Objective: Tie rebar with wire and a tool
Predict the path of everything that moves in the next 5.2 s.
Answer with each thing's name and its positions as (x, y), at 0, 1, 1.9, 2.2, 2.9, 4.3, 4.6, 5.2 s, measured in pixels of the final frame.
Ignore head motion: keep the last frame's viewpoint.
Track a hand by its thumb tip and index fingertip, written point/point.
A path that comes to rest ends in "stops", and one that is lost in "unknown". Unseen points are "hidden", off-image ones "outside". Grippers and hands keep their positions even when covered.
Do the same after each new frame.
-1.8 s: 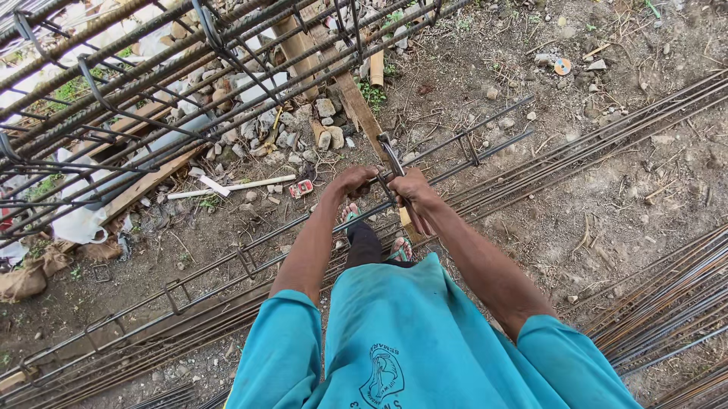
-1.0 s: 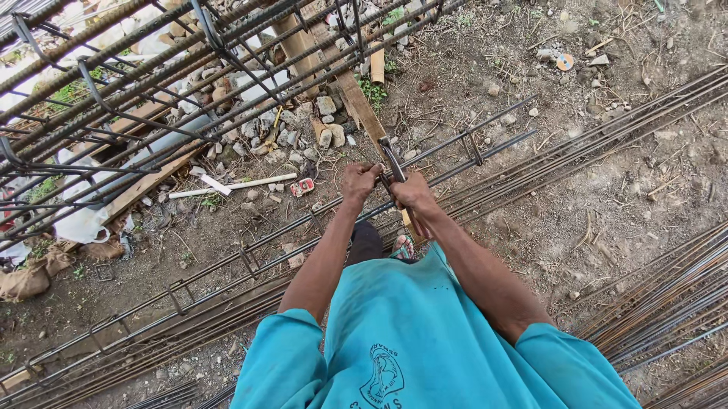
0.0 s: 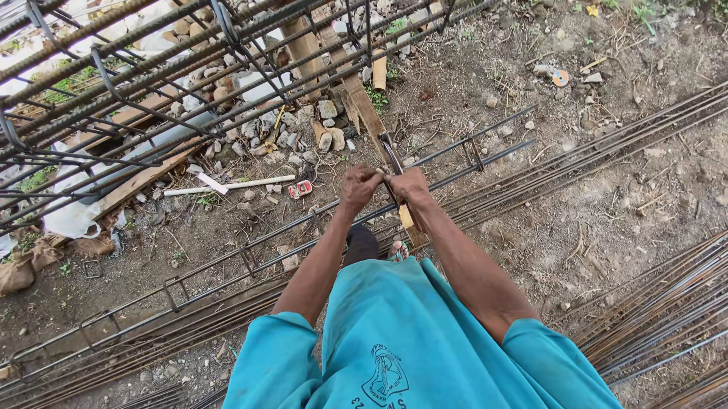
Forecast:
metal pincers with red handles: (398, 172) (398, 170) (399, 171) (397, 172) (400, 169) (397, 161) (379, 159) (374, 142)
thin piece of tie wire: (384, 176) (384, 182) (384, 177) (384, 176) (387, 180) hidden hidden (374, 161)
right hand: (388, 178)/(395, 187) (388, 175)/(395, 181) (390, 177)/(399, 177) (391, 181)/(397, 181) (393, 183)/(394, 184) (407, 171)/(413, 171) (380, 180)/(384, 180) (393, 140)/(368, 134)

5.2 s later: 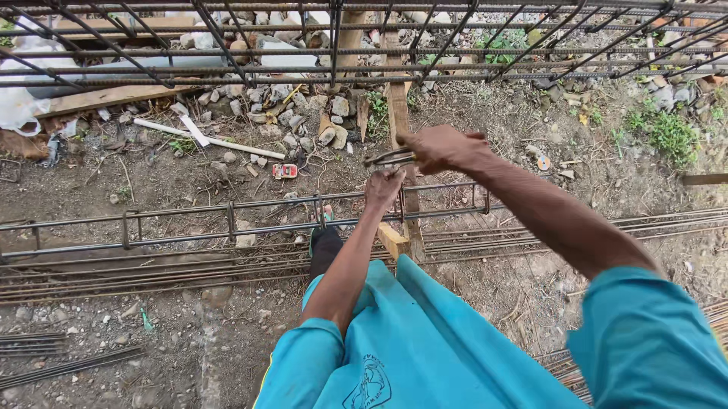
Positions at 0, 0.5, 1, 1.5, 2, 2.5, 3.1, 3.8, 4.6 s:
metal pincers with red handles: (409, 152) (472, 156) (451, 154) (448, 160) (446, 161) (445, 146) (449, 162) (454, 180) (442, 165)
thin piece of tie wire: (396, 169) (405, 171) (402, 181) hidden hidden hidden hidden (399, 185) (393, 184)
left hand: (400, 173)/(398, 184) (402, 174)/(400, 177) (401, 176)/(401, 179) (417, 187)/(421, 176) (434, 180)/(435, 154) (440, 175)/(442, 154) (449, 181)/(444, 175) (378, 223)/(377, 183) (393, 229)/(385, 177)
right hand: (428, 157)/(406, 143) (487, 162)/(470, 163) (467, 153)/(437, 166) (444, 177)/(446, 170) (442, 180)/(446, 162) (452, 149)/(459, 142) (467, 153)/(469, 146) (482, 177)/(481, 175) (471, 165)/(462, 148)

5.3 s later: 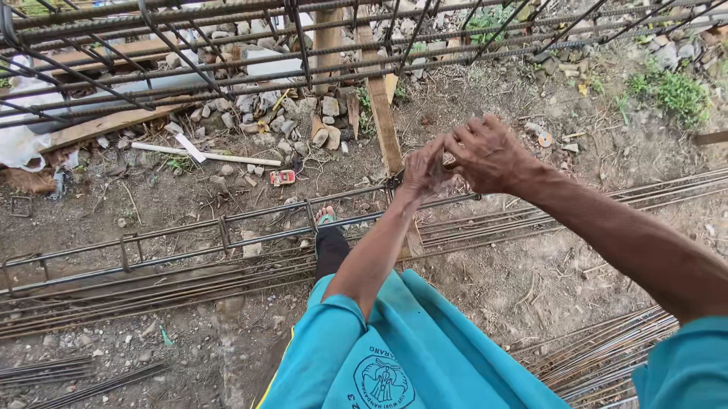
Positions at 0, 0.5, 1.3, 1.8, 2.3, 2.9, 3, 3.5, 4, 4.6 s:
metal pincers with red handles: (438, 166) (446, 165) (442, 152) (442, 158) (454, 172) (400, 274) (395, 283) (383, 282) (387, 277) (398, 281)
left hand: (459, 167)/(448, 146) (449, 169)/(447, 137) (446, 162)/(440, 125) (467, 157)/(449, 148) (472, 170)/(463, 159) (392, 272)/(391, 268) (391, 291)/(386, 285) (401, 298)/(395, 295) (421, 308)/(411, 306) (386, 339)/(380, 344)
right hand: (460, 170)/(453, 139) (471, 162)/(467, 146) (459, 139)/(450, 124) (460, 156)/(466, 153) (482, 170)/(484, 160) (409, 293)/(418, 271) (408, 300)/(413, 286) (391, 272)/(388, 282) (391, 282)/(388, 273) (396, 285)/(392, 279)

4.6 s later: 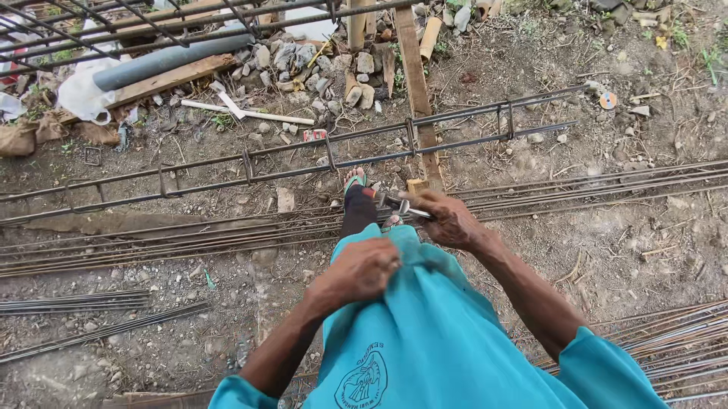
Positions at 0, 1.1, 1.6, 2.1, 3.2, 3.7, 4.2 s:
metal pincers with red handles: (412, 210) (402, 242) (431, 214) (423, 217) (397, 218) (370, 198) (359, 190)
thin piece of tie wire: hidden (378, 228) (376, 212) (374, 200) (363, 194) (348, 172) (334, 170)
left hand: (394, 265)/(388, 269) (381, 229)/(377, 235) (338, 235)/(345, 233) (339, 207)/(345, 187) (336, 164)/(323, 160) (336, 165)/(327, 170) (325, 157)/(327, 162)
right hand: (409, 213)/(407, 208) (393, 239)/(387, 238) (421, 217)/(417, 221) (402, 214)/(405, 224) (377, 219)/(382, 222) (356, 186)/(360, 185) (341, 177)/(343, 178)

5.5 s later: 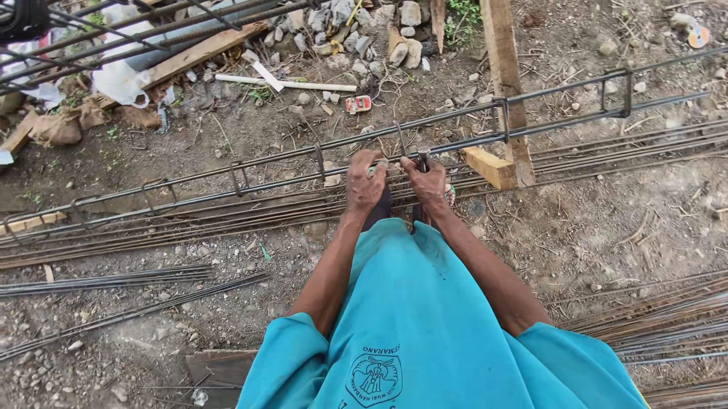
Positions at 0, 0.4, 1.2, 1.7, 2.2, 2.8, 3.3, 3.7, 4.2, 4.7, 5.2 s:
left hand: (384, 162)/(382, 154) (325, 157)/(299, 149) (308, 156)/(279, 144) (238, 183)/(231, 183) (228, 193)/(209, 192) (396, 146)/(393, 146) (395, 153)/(399, 156) (394, 153)/(399, 156) (396, 156)/(398, 157) (409, 158)/(406, 153) (407, 152)/(401, 153)

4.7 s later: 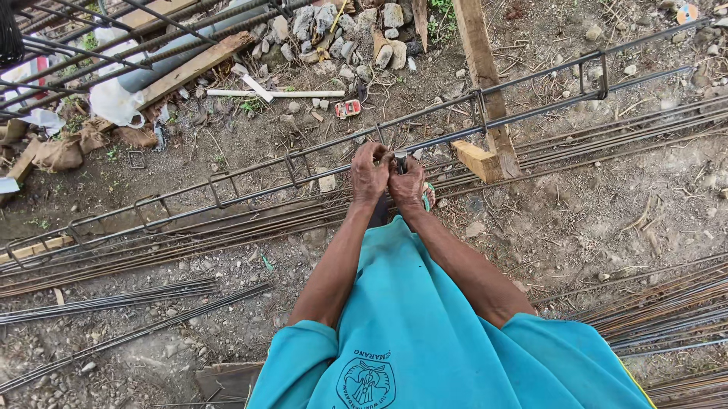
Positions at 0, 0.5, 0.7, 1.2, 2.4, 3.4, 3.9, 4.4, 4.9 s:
metal pincers with red handles: (402, 169) (402, 169) (403, 169) (396, 170) (395, 199) (415, 206) (406, 197) (409, 203) (410, 210)
left hand: (390, 154)/(386, 149) (389, 149)/(383, 150) (388, 148)/(381, 155) (383, 154)/(381, 164) (388, 156)/(382, 164) (381, 180)/(374, 174) (375, 185)/(375, 179) (412, 183)/(400, 181) (405, 164)/(414, 177)
right hand: (390, 158)/(390, 164) (391, 162)/(390, 166) (390, 161)/(390, 166) (377, 166)/(393, 165) (389, 168)/(390, 173) (401, 201)/(398, 202) (405, 207)/(396, 192) (398, 202)/(400, 191) (406, 232)/(404, 242)

